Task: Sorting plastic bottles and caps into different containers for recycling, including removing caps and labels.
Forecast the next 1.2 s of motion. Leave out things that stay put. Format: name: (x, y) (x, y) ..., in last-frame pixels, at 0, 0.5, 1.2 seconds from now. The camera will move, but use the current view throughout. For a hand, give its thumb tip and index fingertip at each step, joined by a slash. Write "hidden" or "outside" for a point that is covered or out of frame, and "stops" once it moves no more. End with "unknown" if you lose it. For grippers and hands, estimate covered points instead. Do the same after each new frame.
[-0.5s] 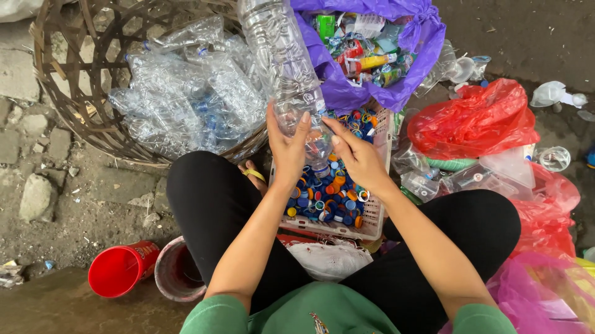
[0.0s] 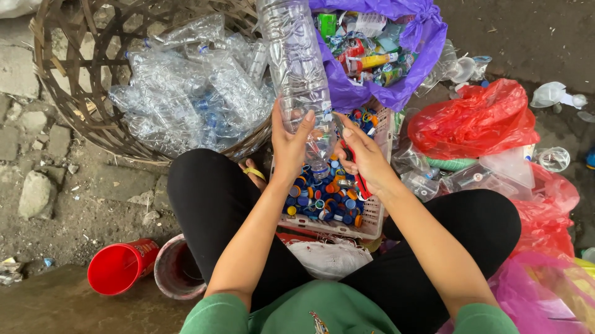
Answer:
red utility knife: (356, 171) (366, 165) (381, 157)
right hand: (347, 131)/(337, 112) (338, 140)/(328, 116) (375, 117)/(363, 94)

